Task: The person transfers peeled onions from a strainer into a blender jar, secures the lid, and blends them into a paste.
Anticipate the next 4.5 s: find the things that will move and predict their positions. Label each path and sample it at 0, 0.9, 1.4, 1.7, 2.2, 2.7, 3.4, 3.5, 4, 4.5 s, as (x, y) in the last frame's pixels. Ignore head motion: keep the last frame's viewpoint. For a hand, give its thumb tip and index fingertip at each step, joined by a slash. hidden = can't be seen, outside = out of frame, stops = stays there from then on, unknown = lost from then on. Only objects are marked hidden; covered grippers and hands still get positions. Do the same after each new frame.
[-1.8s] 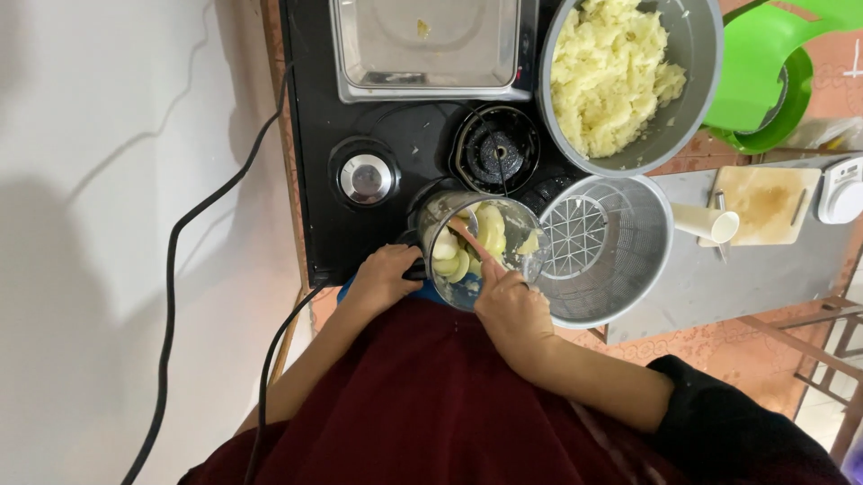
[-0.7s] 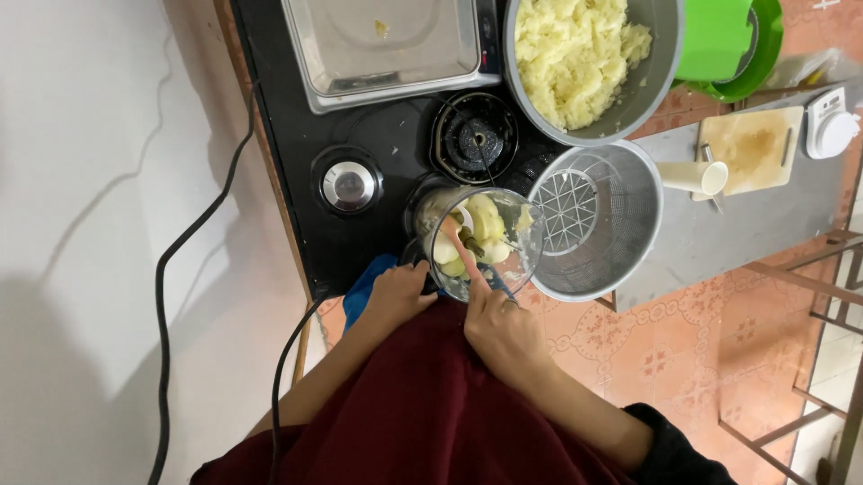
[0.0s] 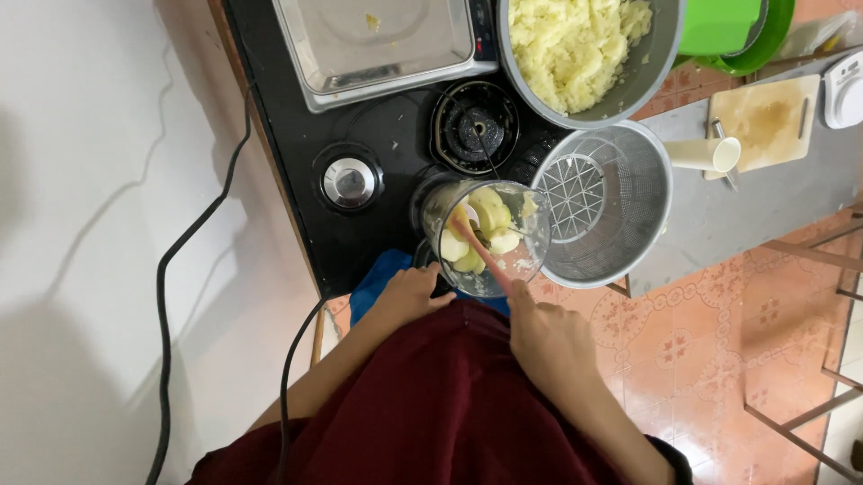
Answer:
pink-handled spatula: (483, 252) (465, 242) (465, 240) (459, 243) (462, 245) (484, 253) (492, 262) (488, 257) (498, 269) (495, 280)
left hand: (455, 297)/(438, 277) (459, 296)/(438, 280) (455, 295)/(433, 281) (454, 300)/(430, 285) (459, 297)/(434, 280) (457, 294)/(432, 275) (442, 300)/(430, 272) (443, 300)/(429, 273) (432, 284)/(424, 263) (451, 231)/(452, 223)
right hand: (510, 305)/(516, 295) (480, 273)/(478, 277) (480, 270)/(478, 286) (469, 274)/(469, 287) (475, 278)/(479, 277) (512, 286)/(511, 285) (534, 314)/(533, 305) (525, 306)/(523, 296) (529, 307)/(525, 299) (534, 331)/(526, 317)

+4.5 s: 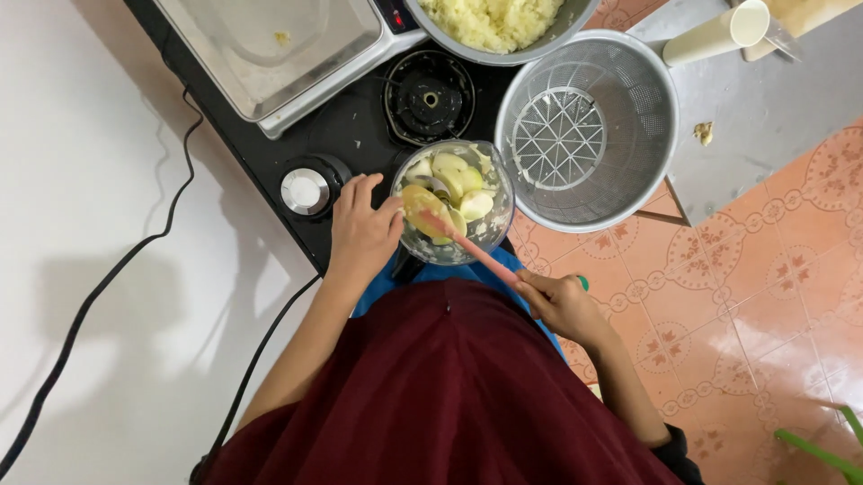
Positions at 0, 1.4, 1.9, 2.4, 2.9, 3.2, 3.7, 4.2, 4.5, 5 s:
pink-handled spatula: (471, 247) (594, 193) (559, 176) (566, 174) stops
small food scrap: hidden (424, 205) (424, 204) (410, 206) (549, 161) (567, 163) (595, 167) stops
left hand: (396, 210)/(395, 203) (432, 206)/(434, 204) (434, 204)/(433, 195) (429, 208)/(424, 206) (419, 217)/(410, 220) (396, 211)/(421, 193) (413, 204)/(409, 202) (415, 189)/(402, 198) (418, 151)/(408, 125) (406, 92)/(389, 88)
right hand: (521, 288)/(514, 276) (640, 262)/(626, 258) (551, 209)/(545, 221) (436, 223)/(432, 192) (601, 175)/(600, 169) (576, 194)/(574, 181) (534, 199)/(526, 191) (452, 210)/(445, 208) (465, 221)/(456, 216) (472, 224)/(465, 225)

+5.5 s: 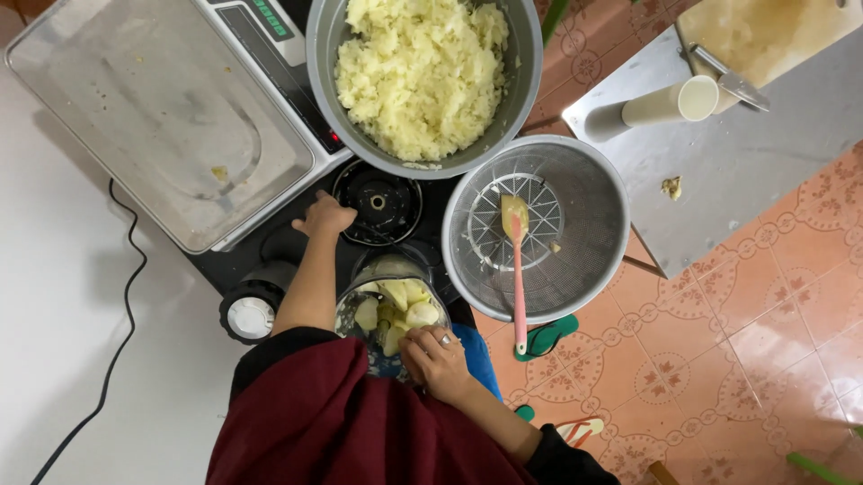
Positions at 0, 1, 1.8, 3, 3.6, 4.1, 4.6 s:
black blender lid: (378, 202) (337, 229) (358, 335) (349, 335) (331, 335) (277, 368) (342, 339)
left hand: (353, 214)/(318, 192) (316, 264)/(317, 223) (282, 350)/(319, 327) (320, 298)/(369, 269) (316, 300)/(336, 271) (255, 322)/(258, 276) (337, 289)/(370, 259)
right hand: (403, 343)/(403, 344) (391, 317)/(388, 320) (403, 348)/(424, 320) (390, 312)/(381, 301) (442, 311)/(430, 305) (398, 291)/(396, 295) (448, 291)/(446, 269)

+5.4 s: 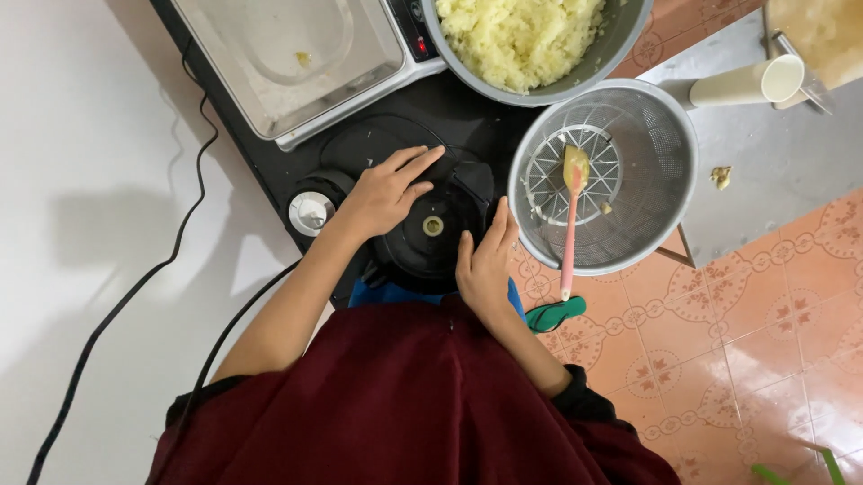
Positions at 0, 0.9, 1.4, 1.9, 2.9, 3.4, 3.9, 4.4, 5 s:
steel and black blender motor unit: (314, 210) (319, 209) (322, 207) (328, 210) (318, 355) (415, 263) (429, 249) (471, 237) (471, 247)
left hand: (427, 183)/(445, 149) (327, 201)/(303, 170) (347, 300)/(345, 283) (309, 163)/(319, 155) (254, 319)/(271, 271) (341, 283)/(352, 231) (354, 268)/(373, 222) (511, 268)/(453, 163) (458, 281)/(483, 216)
right hand: (467, 233)/(505, 197) (504, 241)/(532, 211) (483, 267)/(480, 247) (321, 258)/(362, 218) (344, 369)/(279, 355) (453, 318)/(417, 209) (471, 298)/(434, 193) (477, 257)/(500, 208) (466, 237)/(478, 209)

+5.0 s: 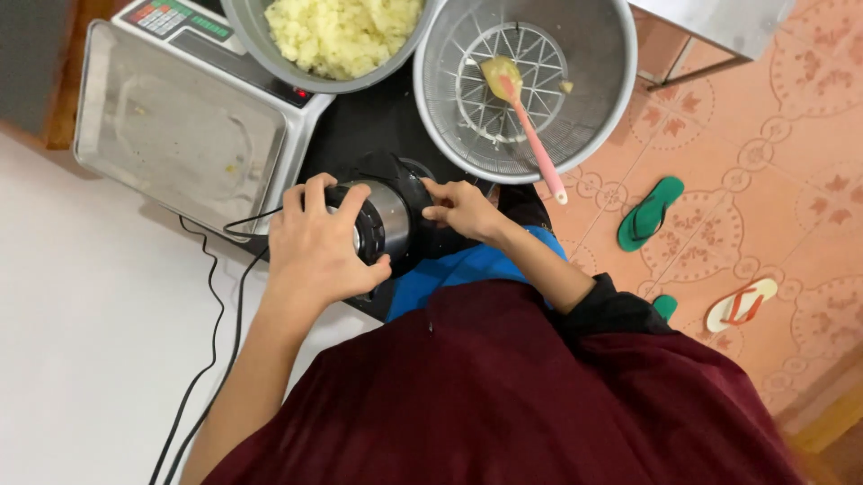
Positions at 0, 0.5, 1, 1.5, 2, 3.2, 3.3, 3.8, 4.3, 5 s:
steel and black blender motor unit: (369, 225) (359, 230) (357, 233) (355, 244) (347, 266) (327, 254) (325, 257) (341, 256) (339, 266) (352, 262)
left hand: (384, 259)/(363, 194) (378, 245)/(316, 199) (384, 256)/(338, 202) (393, 283)/(337, 219) (352, 343)/(373, 269) (366, 222)/(329, 207) (362, 222)/(328, 212) (360, 220)/(334, 214) (357, 222)/(332, 219) (330, 220)/(319, 218)
right hand: (421, 212)/(420, 181) (418, 215)/(416, 184) (413, 222)/(405, 198) (412, 225)/(404, 197) (410, 246)/(403, 214) (424, 214)/(414, 202) (423, 217)/(412, 205) (440, 228)/(427, 214) (494, 239)/(479, 228) (655, 312)/(641, 304)

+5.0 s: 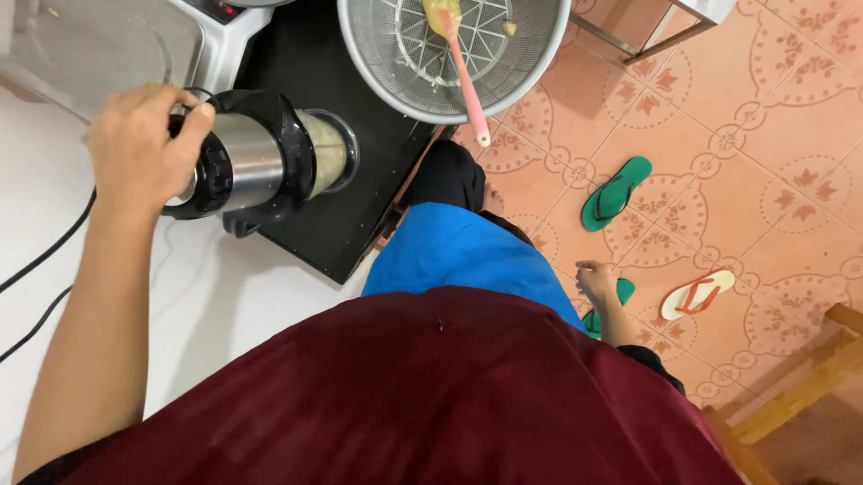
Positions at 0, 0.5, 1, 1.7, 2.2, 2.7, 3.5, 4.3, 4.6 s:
steel and black blender motor unit: (229, 163) (221, 168) (204, 149) (217, 146) (221, 145) (215, 148) (208, 137) stops
left hand: (198, 110)/(193, 110) (206, 123)/(195, 104) (217, 114)/(186, 88) (211, 100)/(198, 114) (193, 101)/(199, 120) (196, 111)/(199, 97) (180, 90)/(192, 101) (169, 88)/(183, 100) (163, 84)/(181, 100)
right hand: (586, 273)/(576, 267) (572, 259)/(562, 250) (541, 245)/(537, 238) (540, 252)/(536, 244) (543, 253)/(535, 248) (543, 252)/(533, 245) (522, 255)/(516, 247) (532, 265)/(523, 257) (533, 266)/(525, 259)

